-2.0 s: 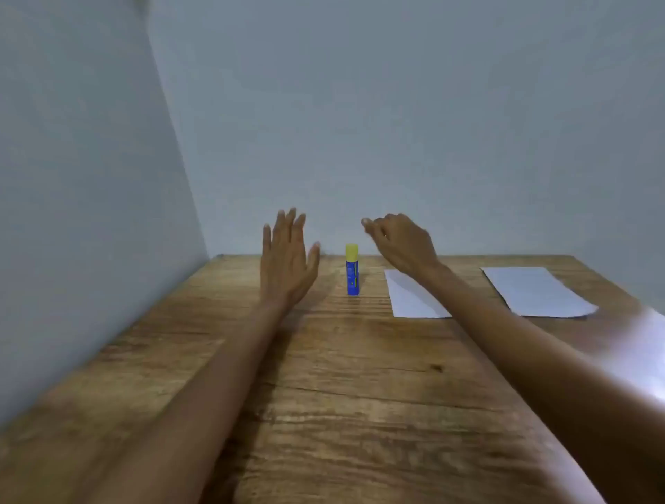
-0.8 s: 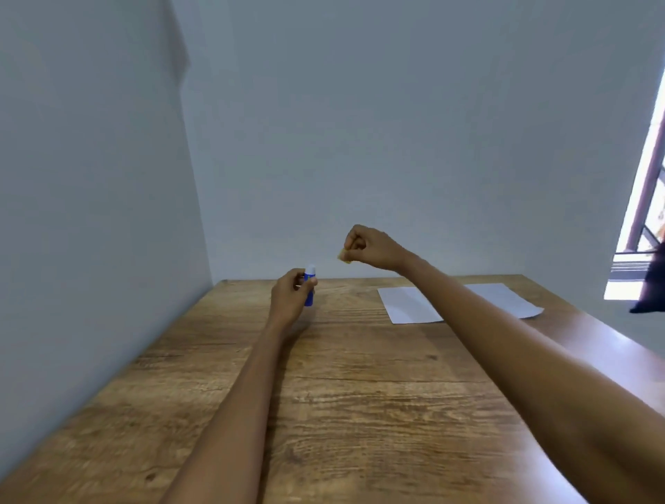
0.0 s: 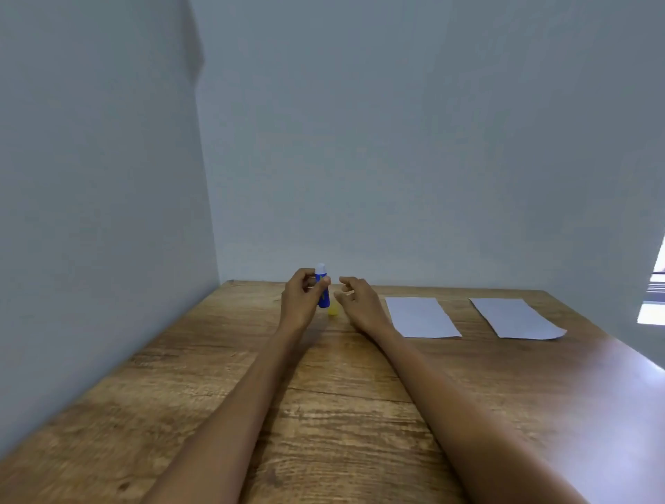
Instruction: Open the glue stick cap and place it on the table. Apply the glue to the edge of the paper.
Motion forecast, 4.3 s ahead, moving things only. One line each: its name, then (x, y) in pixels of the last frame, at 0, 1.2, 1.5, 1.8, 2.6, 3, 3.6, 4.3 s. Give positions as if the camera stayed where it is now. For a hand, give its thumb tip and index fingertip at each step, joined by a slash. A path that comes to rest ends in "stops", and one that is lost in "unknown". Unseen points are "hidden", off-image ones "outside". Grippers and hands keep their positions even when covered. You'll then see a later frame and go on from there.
blue glue stick: (322, 287) (327, 269) (326, 271) (320, 274) (299, 288) (297, 301) (297, 308) (297, 312)
left hand: (327, 277)/(322, 277) (331, 258)/(326, 254) (330, 257)/(326, 256) (323, 259)/(320, 256) (303, 279)/(302, 278) (305, 290)/(300, 289) (305, 316)/(291, 294) (381, 287)/(385, 296)
right hand: (336, 290)/(341, 276) (334, 267)/(308, 285) (334, 273)/(319, 294) (327, 276)/(302, 287) (300, 309)/(295, 309) (293, 321)/(305, 328) (292, 332)/(293, 329) (420, 310)/(426, 294)

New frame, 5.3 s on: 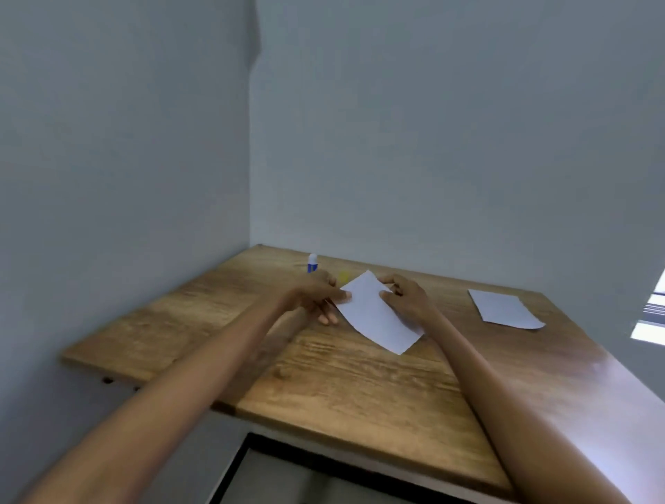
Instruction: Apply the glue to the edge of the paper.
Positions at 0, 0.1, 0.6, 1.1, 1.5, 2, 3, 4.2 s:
blue glue stick: (312, 265) (312, 265) (312, 265) (319, 268) (356, 264) (355, 274) (355, 263) (334, 267)
white paper sheet: (376, 312) (360, 322) (351, 323) (349, 323) (343, 300) (356, 309) (342, 309) (342, 309)
left hand: (349, 296)/(343, 300) (324, 299)/(320, 305) (320, 312)/(322, 309) (324, 311)/(332, 303) (318, 306)/(318, 287) (322, 295)/(331, 289) (323, 299)/(333, 285) (302, 294)/(310, 296)
right hand: (382, 290)/(378, 280) (368, 300)/(362, 290) (330, 281)/(332, 271) (317, 269)/(317, 275) (352, 263)/(353, 262) (355, 264)/(353, 271) (351, 256)/(356, 262) (330, 262)/(335, 260)

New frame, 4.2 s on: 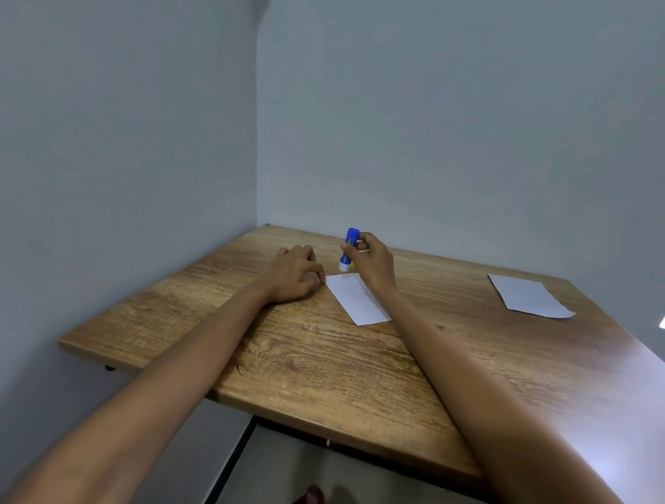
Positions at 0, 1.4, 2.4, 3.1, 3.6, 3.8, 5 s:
blue glue stick: (349, 249) (361, 256) (381, 256) (363, 248) (357, 251) (358, 252) (400, 266)
left hand: (315, 278)/(322, 280) (317, 276)/(326, 278) (322, 266)/(325, 259) (342, 284)/(345, 270) (344, 285)/(343, 269) (343, 285)/(342, 270) (338, 285)/(319, 273)
right hand: (345, 244)/(349, 242) (357, 252)/(361, 247) (381, 248)/(382, 252) (360, 244)/(367, 239) (356, 246)/(361, 239) (358, 248)/(362, 241) (399, 260)/(404, 254)

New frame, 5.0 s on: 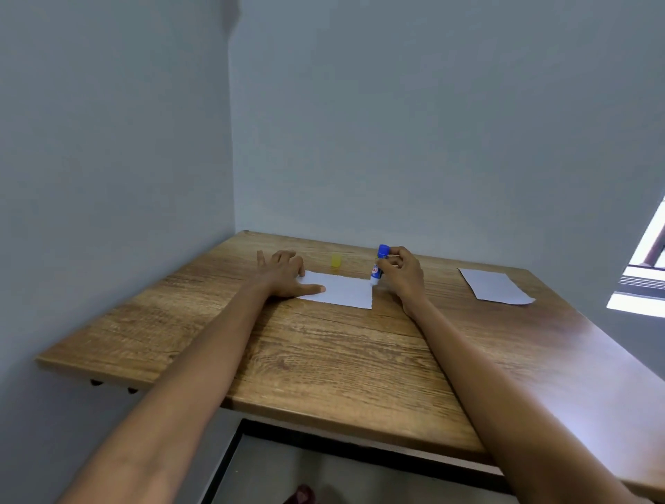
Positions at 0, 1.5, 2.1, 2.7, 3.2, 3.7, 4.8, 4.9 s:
blue glue stick: (379, 265) (369, 260) (365, 263) (374, 273) (399, 272) (403, 266) (379, 259) (379, 260)
white paper sheet: (335, 290) (343, 296) (340, 297) (344, 298) (341, 303) (338, 313) (376, 298) (377, 299)
left hand: (321, 286)/(302, 277) (367, 298)/(354, 278) (368, 297)/(352, 266) (355, 289)/(346, 271) (355, 284)/(337, 274) (347, 314)/(363, 306) (375, 291)/(359, 281) (376, 291)/(358, 279)
right hand: (378, 260)/(382, 253) (366, 255)/(373, 252) (362, 259)/(368, 252) (371, 269)/(376, 261) (396, 266)/(403, 260) (401, 259)/(409, 256) (374, 255)/(381, 249) (374, 257)/(382, 251)

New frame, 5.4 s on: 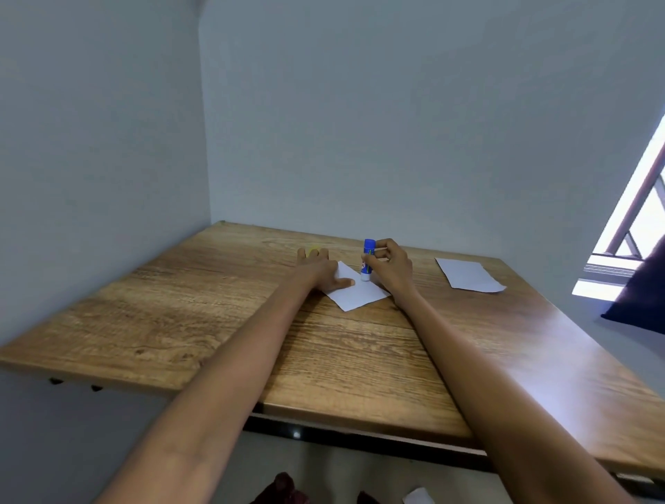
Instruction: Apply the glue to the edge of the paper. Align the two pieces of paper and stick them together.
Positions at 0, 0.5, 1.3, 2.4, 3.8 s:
blue glue stick: (368, 260) (389, 271) (365, 220) (348, 238) (351, 240)
white paper sheet: (352, 288) (351, 289) (337, 287) stops
white paper sheet: (470, 275) (470, 275) (470, 275) (470, 275) (427, 257)
left hand: (350, 280)/(329, 269) (346, 280)/(322, 271) (354, 231)/(361, 235) (341, 253)/(346, 248) (420, 257)/(410, 248)
right hand: (363, 254)/(370, 248) (385, 265)/(389, 256) (373, 230)/(374, 230) (345, 254)/(355, 259) (453, 257)/(453, 268)

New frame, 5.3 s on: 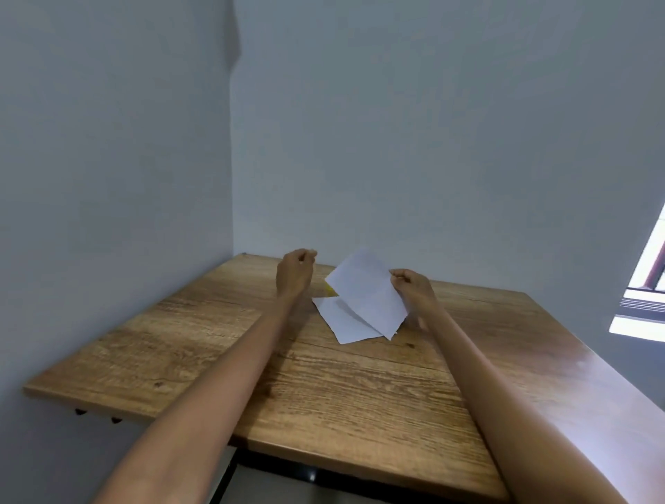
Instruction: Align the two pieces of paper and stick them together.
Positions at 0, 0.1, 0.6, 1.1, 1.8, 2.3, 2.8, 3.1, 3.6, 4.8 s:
white paper sheet: (345, 322) (345, 322) (345, 322) (357, 327) (355, 331) (340, 308) (351, 317) (374, 331) (354, 328) (370, 328)
white paper sheet: (368, 291) (361, 292) (354, 262) (363, 292) (365, 304) (371, 273) (353, 299) (351, 301) (346, 299) (345, 300)
left hand: (311, 252)/(319, 260) (326, 228)/(330, 231) (336, 267)/(333, 273) (326, 297)/(309, 308) (321, 295)/(316, 292) (315, 290)/(310, 284) (315, 290)/(316, 285) (314, 291)/(318, 284) (309, 287)/(307, 280) (309, 287)/(310, 279)
right hand: (394, 278)/(384, 275) (384, 268)/(374, 268) (389, 261)/(397, 258) (385, 288)/(377, 291) (389, 306)/(394, 306) (389, 279)/(386, 280) (376, 297)/(378, 307) (372, 298)/(375, 304) stops

